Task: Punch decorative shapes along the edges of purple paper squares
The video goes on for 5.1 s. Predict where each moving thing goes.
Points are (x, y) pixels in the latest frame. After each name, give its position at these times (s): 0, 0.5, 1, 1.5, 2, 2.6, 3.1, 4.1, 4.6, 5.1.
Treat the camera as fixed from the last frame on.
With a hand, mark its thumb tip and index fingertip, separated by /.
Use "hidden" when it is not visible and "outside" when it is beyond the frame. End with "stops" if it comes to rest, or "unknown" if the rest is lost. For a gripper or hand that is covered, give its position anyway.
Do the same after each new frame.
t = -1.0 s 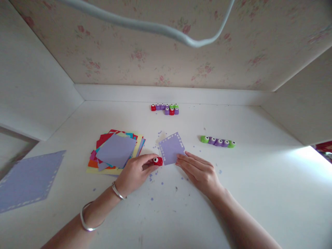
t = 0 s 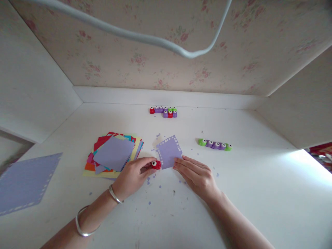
right hand: (180, 171)/(173, 167) (179, 172)/(173, 167) (179, 171)/(172, 167) (179, 172)/(172, 168) (178, 172)/(172, 167) (178, 171)/(172, 168) (175, 173)/(170, 171) (172, 177)/(169, 173) stops

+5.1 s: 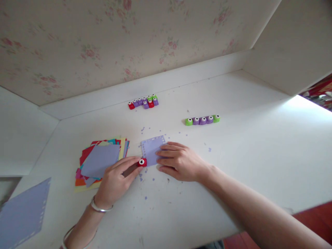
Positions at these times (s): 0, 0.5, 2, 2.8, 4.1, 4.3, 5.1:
red craft punch: (143, 163) (144, 162) (147, 162) (148, 163) (132, 167) (150, 183) (228, 126)
left hand: (141, 169)/(142, 160) (142, 168)/(144, 160) (147, 160)/(148, 159) (151, 161)/(149, 160) (130, 176)/(127, 160) (144, 195)/(141, 171) (147, 185)/(152, 177)
right hand: (161, 169)/(159, 165) (161, 168)/(158, 165) (160, 169)/(157, 166) (160, 168)/(156, 166) (159, 170)/(151, 162) (151, 199)/(140, 181) (226, 126)/(229, 122)

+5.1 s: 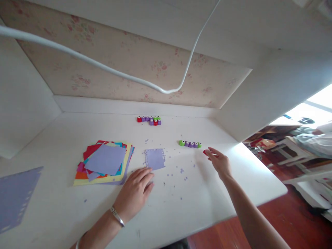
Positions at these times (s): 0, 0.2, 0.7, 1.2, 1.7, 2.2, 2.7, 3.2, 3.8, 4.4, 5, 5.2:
red craft punch: (206, 152) (205, 146) (202, 150) stops
purple craft punch: (151, 122) (151, 122) (151, 122) (151, 122) (151, 122) (151, 123) (145, 142) (142, 171) (142, 171) (142, 171) (141, 168) (140, 168)
left hand: (151, 183)/(156, 176) (151, 183)/(155, 178) (151, 183)/(155, 177) (150, 182)/(155, 178) (152, 132)/(153, 130) (154, 124)/(152, 120) (147, 142)/(147, 137) (144, 171)/(148, 164) (143, 172)/(147, 165) (143, 172)/(146, 165) (143, 172)/(143, 164) (142, 171)/(143, 163)
right hand: (206, 150)/(208, 148) (205, 144)/(207, 144) (197, 149)/(199, 149) (196, 148)/(198, 146) (163, 153)/(162, 158) (164, 153)/(164, 159) (157, 173)/(156, 165) (157, 170)/(154, 169) (159, 171)/(153, 170) (166, 160)/(162, 151) (167, 157)/(166, 150) (167, 157)/(166, 150)

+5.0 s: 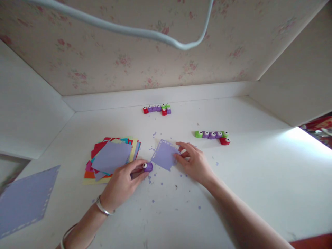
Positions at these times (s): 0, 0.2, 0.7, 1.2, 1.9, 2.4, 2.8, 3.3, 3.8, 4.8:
small purple paper square: (165, 155) (165, 155) (165, 153) (164, 153) (164, 153) (163, 153) (163, 154) (162, 156) (162, 160) (161, 162)
right hand: (177, 155)/(175, 146) (177, 154)/(176, 146) (177, 151)/(178, 145) (175, 152)/(176, 147) (175, 152)/(176, 148) (174, 152)/(175, 149) (173, 153)/(175, 149) (173, 156)/(173, 150) (171, 162)/(168, 151) (168, 170)/(163, 165)

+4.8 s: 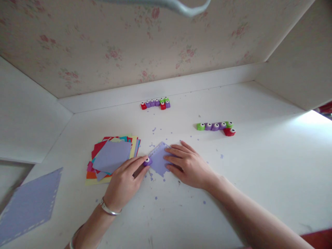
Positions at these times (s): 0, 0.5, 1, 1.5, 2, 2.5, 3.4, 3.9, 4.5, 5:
purple craft punch: (147, 162) (147, 161) (148, 162) (148, 162) (148, 162) (146, 165) (135, 167) (166, 166) (220, 136) (223, 131)
left hand: (148, 167)/(149, 158) (147, 167)/(148, 156) (148, 158)/(149, 158) (151, 158)/(147, 160) (151, 159)/(147, 161) (147, 159)/(147, 159) (136, 173)/(130, 161) (162, 173)/(161, 158) (155, 169)/(160, 166) (156, 172)/(162, 170)

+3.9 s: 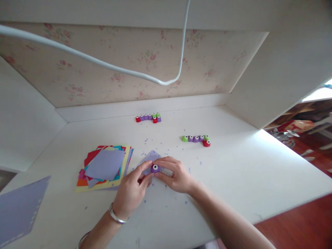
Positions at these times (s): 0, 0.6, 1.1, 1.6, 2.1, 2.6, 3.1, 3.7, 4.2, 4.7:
purple craft punch: (155, 169) (198, 146) (201, 143) stops
red craft punch: (155, 120) (155, 120) (155, 120) (155, 120) (155, 120) (152, 123) (140, 163) (140, 171) stops
small purple paper square: (152, 159) (152, 159) (152, 159) (152, 159) (152, 159) (152, 159) (152, 165) (155, 164) (158, 156) (156, 162)
left hand: (152, 175)/(152, 162) (146, 172)/(150, 170) (147, 176)/(152, 174) (143, 168)/(148, 168) (154, 126)/(154, 121) (155, 123)/(153, 120) (140, 166)/(139, 158) (139, 176)/(141, 168) stops
right hand: (156, 175)/(152, 165) (196, 147)/(198, 144) (199, 144)/(202, 141) (188, 147)/(192, 142) (175, 156)/(174, 158) (174, 156)/(174, 158) (160, 168)/(164, 156) (163, 162)/(161, 156) (168, 151)/(166, 151) (163, 155)/(161, 158)

